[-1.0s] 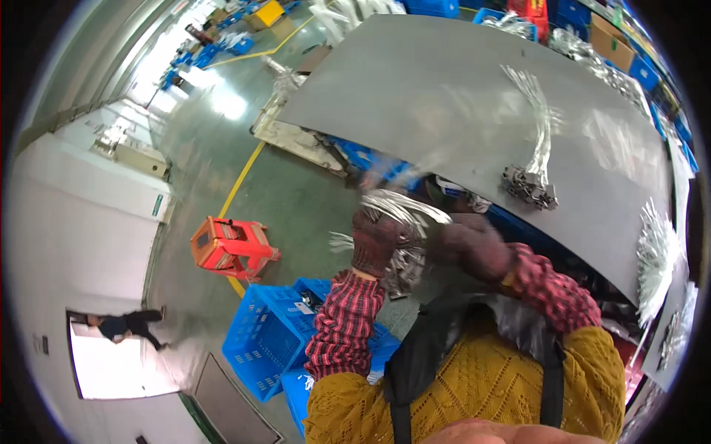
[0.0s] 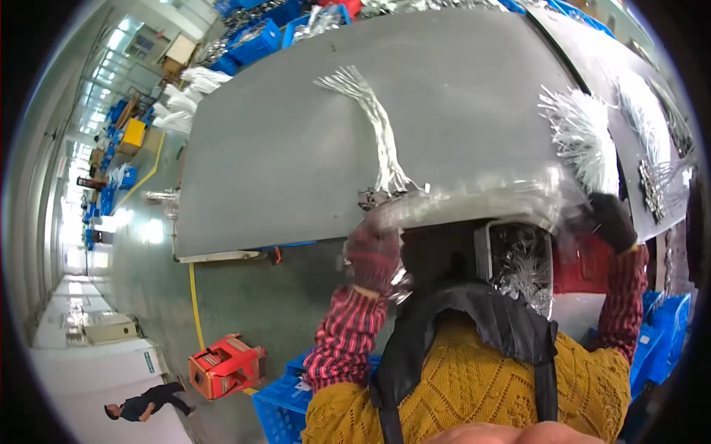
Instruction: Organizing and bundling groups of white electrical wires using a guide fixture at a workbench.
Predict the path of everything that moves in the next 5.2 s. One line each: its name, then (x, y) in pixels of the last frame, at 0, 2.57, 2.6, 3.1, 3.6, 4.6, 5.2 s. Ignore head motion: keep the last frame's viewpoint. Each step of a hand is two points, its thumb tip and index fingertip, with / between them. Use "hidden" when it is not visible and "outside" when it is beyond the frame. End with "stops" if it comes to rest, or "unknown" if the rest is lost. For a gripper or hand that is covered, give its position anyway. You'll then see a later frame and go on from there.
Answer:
bundle of silvery-white wires with metal ends: (450, 205) (311, 145) (296, 150) (243, 214) (246, 172) (261, 196) (344, 216)
bundle of silvery-white wires with metal ends: (384, 139) (384, 139) (384, 139) (375, 125) (262, 144) (265, 145) (369, 215)
left hand: (393, 216)/(389, 208) (376, 225)/(384, 229) (366, 224)/(374, 227) (288, 190)/(287, 195) (324, 170)/(331, 169) (328, 180)/(328, 173) (380, 260)/(380, 266)
right hand: (585, 215)/(591, 204) (399, 152)/(391, 157) (391, 154)/(383, 160) (354, 160)/(350, 162) (323, 188)/(323, 171) (325, 198)/(308, 180) (360, 298)/(362, 277)

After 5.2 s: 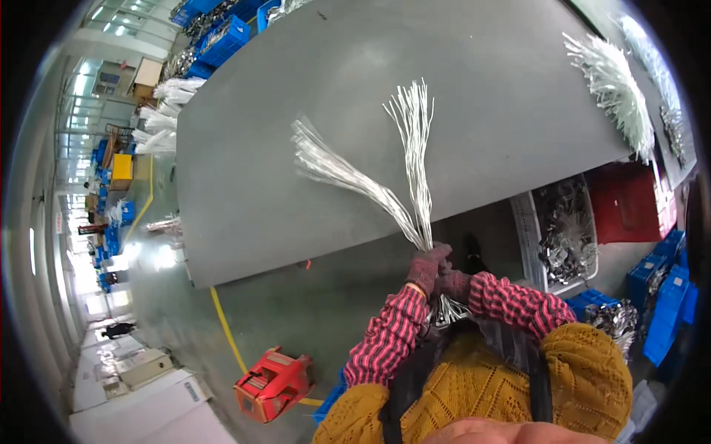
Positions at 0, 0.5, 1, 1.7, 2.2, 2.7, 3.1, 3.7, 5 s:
bundle of silvery-white wires with metal ends: (391, 204) (455, 175) (556, 204) (587, 187) (460, 123) (425, 200) (460, 190) (443, 198) (438, 207)
bundle of silvery-white wires with metal ends: (421, 198) (463, 173) (553, 201) (589, 176) (460, 123) (426, 201) (458, 191) (443, 198) (438, 207)
left hand: (447, 250)/(448, 256) (471, 242)/(471, 241) (490, 231)/(490, 220) (497, 234)/(495, 211) (464, 210)/(467, 196) (456, 241)/(457, 246) (459, 254)/(462, 255) (458, 239)/(460, 243) (465, 251)/(465, 255)
right hand: (426, 295)/(423, 270) (453, 261)/(447, 253) (487, 242)/(479, 228) (507, 275)/(493, 263) (452, 231)/(449, 212) (446, 279)/(441, 257) (448, 282)/(439, 263) (456, 256)/(461, 251) (452, 265)/(457, 251)

